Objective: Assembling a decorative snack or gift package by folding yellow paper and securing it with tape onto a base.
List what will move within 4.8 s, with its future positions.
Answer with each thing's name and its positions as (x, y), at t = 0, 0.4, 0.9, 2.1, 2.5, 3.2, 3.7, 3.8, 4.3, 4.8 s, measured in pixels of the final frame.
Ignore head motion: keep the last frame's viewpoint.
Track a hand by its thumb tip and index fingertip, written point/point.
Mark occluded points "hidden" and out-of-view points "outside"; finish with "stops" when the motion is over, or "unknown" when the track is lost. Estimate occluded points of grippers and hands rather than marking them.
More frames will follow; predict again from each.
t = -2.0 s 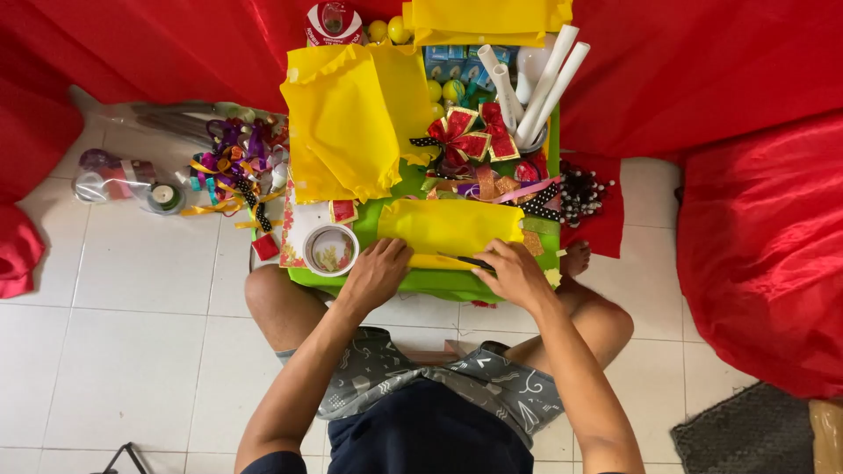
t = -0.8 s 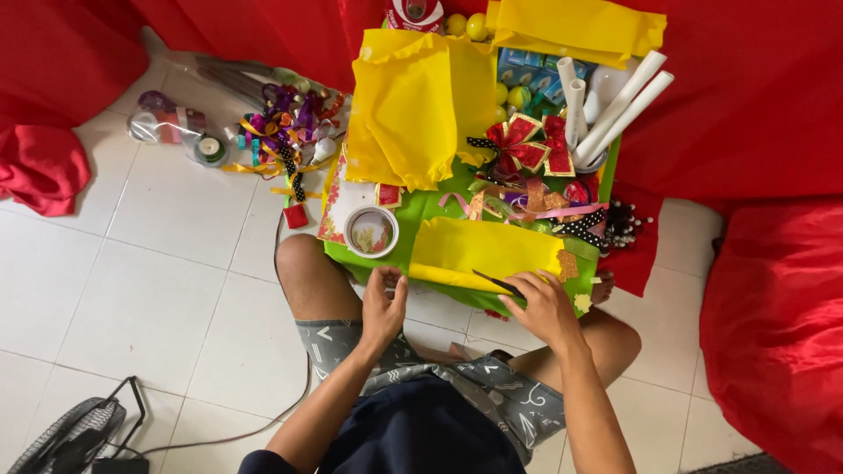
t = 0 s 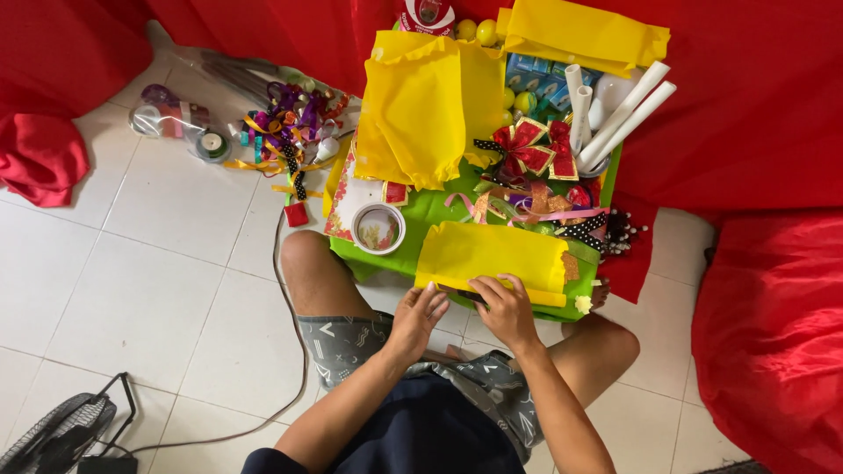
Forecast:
yellow paper sheet: (493, 261) (497, 256) (530, 272) (513, 289) (516, 283) (516, 253) (522, 250) (528, 249) (534, 238) (533, 237)
black-handled knife: (474, 298) (489, 303) (575, 346) (598, 309) (595, 299) (593, 276) (591, 271) (592, 284) (529, 267) (514, 267)
white tube: hidden hidden hidden (463, 270) (475, 265) (480, 241) (483, 237) (483, 237) (478, 234) (478, 232)
left hand: (430, 285)/(433, 284) (467, 276)/(460, 274) (505, 312)/(516, 287) (480, 282)/(482, 257) (487, 270)/(489, 248) (485, 249)/(502, 223) (500, 231)/(504, 225) (501, 230)/(503, 225) (497, 226)/(494, 221) (497, 225)/(494, 220)
right hand: (474, 298)/(468, 282) (481, 293)/(482, 279) (522, 322)/(528, 316) (549, 297)/(547, 284) (547, 290)/(547, 280) (548, 258)/(549, 258) (555, 250)/(553, 250) (563, 258)/(584, 241) (517, 296)/(534, 267) (502, 292)/(521, 260)

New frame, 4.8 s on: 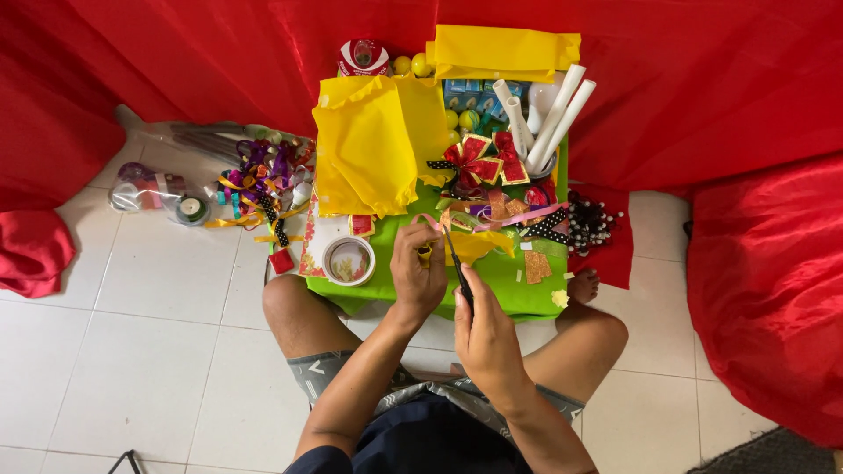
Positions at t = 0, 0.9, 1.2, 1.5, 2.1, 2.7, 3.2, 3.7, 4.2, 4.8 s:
yellow paper sheet: (476, 245) (474, 245) (474, 245) (474, 245) (476, 249) (459, 247) (459, 240) (460, 238) (460, 237) (453, 240)
black-handled knife: (461, 276) (461, 274) (461, 274) (461, 274) (460, 268) (478, 263) (452, 270) (449, 261) (447, 252) (506, 262)
white tube: (424, 250) (425, 250) (425, 250) (426, 250) (428, 258) (419, 243) (410, 232) stops
left hand: (442, 240)/(436, 236) (441, 238)/(436, 235) (441, 238)/(437, 235) (441, 239)/(436, 236) (445, 243)/(443, 240) (430, 230)/(439, 226) (422, 220)/(428, 217) (424, 220)/(431, 218) (426, 220)/(434, 220) (422, 217)/(428, 217)
right hand: (455, 302)/(465, 269) (457, 302)/(465, 266) (458, 302)/(466, 268) (457, 302)/(465, 267) (459, 296)/(465, 259) (477, 281)/(480, 249) (453, 287)/(451, 251) (453, 286)/(449, 250) (454, 282)/(449, 245) (465, 260)/(505, 229)

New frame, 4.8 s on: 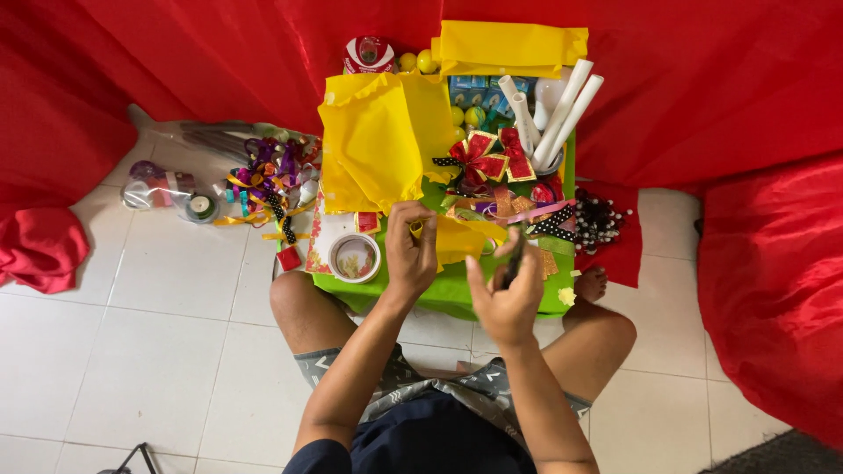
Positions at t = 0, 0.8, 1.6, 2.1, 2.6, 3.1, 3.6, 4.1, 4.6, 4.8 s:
black-handled knife: (514, 261) (510, 221) (529, 246) (480, 273) (468, 256) (467, 254) (467, 253) (464, 251) (460, 246) (458, 246)
left hand: (429, 215)/(435, 215) (437, 223)/(445, 223) (422, 218)/(453, 206) stops
right hand: (473, 258)/(513, 227) (489, 230)/(495, 202) (498, 244)/(517, 217) (481, 279)/(471, 265) (472, 268)/(465, 250) (470, 263)/(464, 247) (468, 262)/(464, 244) (467, 263)/(464, 245) (463, 258)/(464, 239) (461, 258)/(462, 239)

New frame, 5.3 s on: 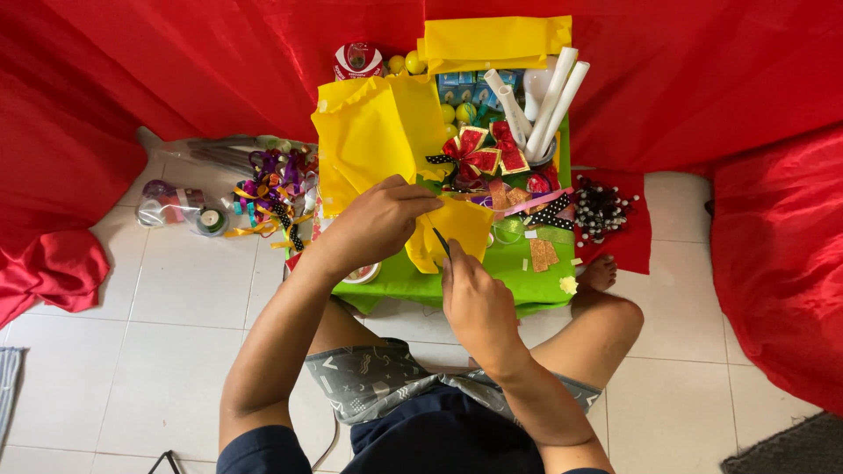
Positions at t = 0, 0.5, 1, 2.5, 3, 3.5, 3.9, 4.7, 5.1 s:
right hand: (448, 262)/(451, 242) (447, 256)/(451, 238) (446, 257)/(451, 240) (448, 257)/(453, 240) (445, 256)/(453, 241) (445, 261)/(452, 246) (446, 264)/(455, 249) (447, 272)/(455, 257) (447, 275)/(454, 264)

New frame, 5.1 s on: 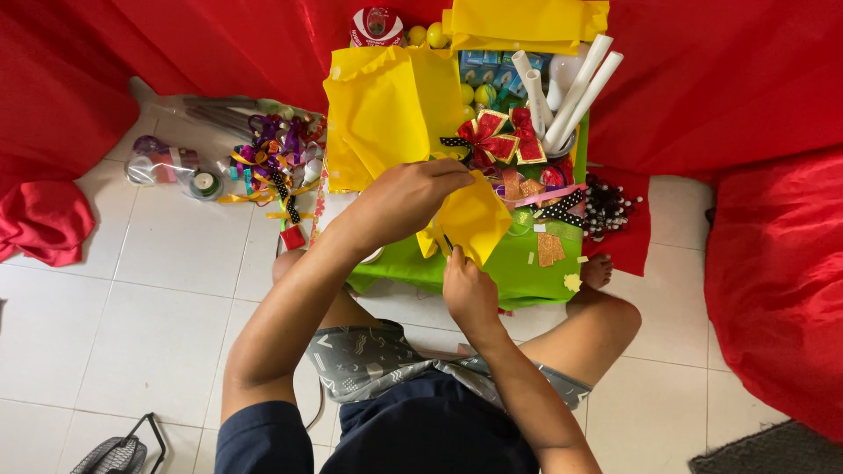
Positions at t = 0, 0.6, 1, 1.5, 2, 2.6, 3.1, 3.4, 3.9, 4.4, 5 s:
yellow paper sheet: (469, 216) (470, 216) (472, 215) (479, 218) (479, 219) (499, 213) (511, 202) (514, 204) (505, 204) (505, 212) (449, 174)
black-handled knife: (449, 244) (448, 245) (449, 248) (450, 251) (449, 253) (450, 253) (491, 258) (478, 252) (511, 258) (528, 240) (494, 167)
white tube: hidden hidden hidden hidden (412, 243) (362, 203) (371, 211) (371, 213) (382, 221) (374, 217) (371, 213)
left hand: (432, 187)/(469, 182) (431, 189)/(470, 182) (431, 188)/(470, 179) (455, 235)/(477, 182) (428, 213)/(477, 169) (433, 233)/(431, 215) (439, 263)/(430, 242) (435, 250)/(433, 244) (429, 261)/(435, 255) (449, 238)/(444, 231) (439, 235)/(452, 230)
right hand: (452, 261)/(460, 250) (452, 263)/(460, 253) (453, 264)/(461, 256) (453, 267)/(459, 261) (451, 266)/(459, 260) (453, 267)/(458, 263) (476, 260)/(480, 266) (470, 266)/(484, 267) (503, 262)/(507, 262) (507, 244)/(523, 251) (483, 181)/(496, 181)

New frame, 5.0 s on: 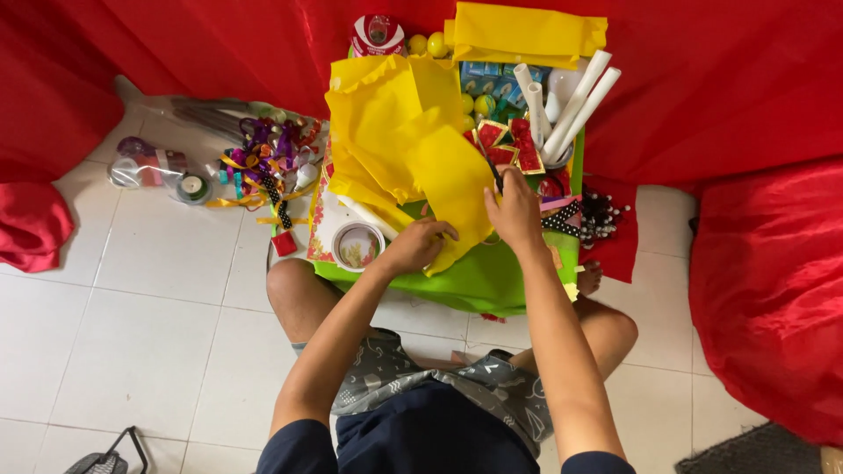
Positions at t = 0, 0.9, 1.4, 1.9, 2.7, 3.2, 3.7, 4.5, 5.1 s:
yellow paper sheet: (450, 182) (445, 180) (445, 180) (444, 178) (447, 179) (446, 178) (455, 174) (518, 218) (532, 202)
black-handled knife: (495, 176) (483, 280) (463, 266) (461, 264) (458, 259) (471, 268) (496, 272) (509, 269) (509, 269)
left hand: (440, 242)/(453, 238) (433, 253)/(455, 236) (437, 253)/(455, 234) (442, 257)/(458, 230) (442, 256)/(458, 228) (442, 255)/(458, 222) (463, 242)/(463, 214) (476, 312)/(483, 289) (427, 338)/(428, 335)
right hand: (484, 190)/(497, 190) (482, 288)/(484, 281) (468, 279)/(471, 274) (467, 278)/(472, 272) (466, 271)/(470, 271) (479, 283)/(483, 281) (508, 285)/(506, 272) (552, 239)/(559, 236) (415, 260)/(414, 240)

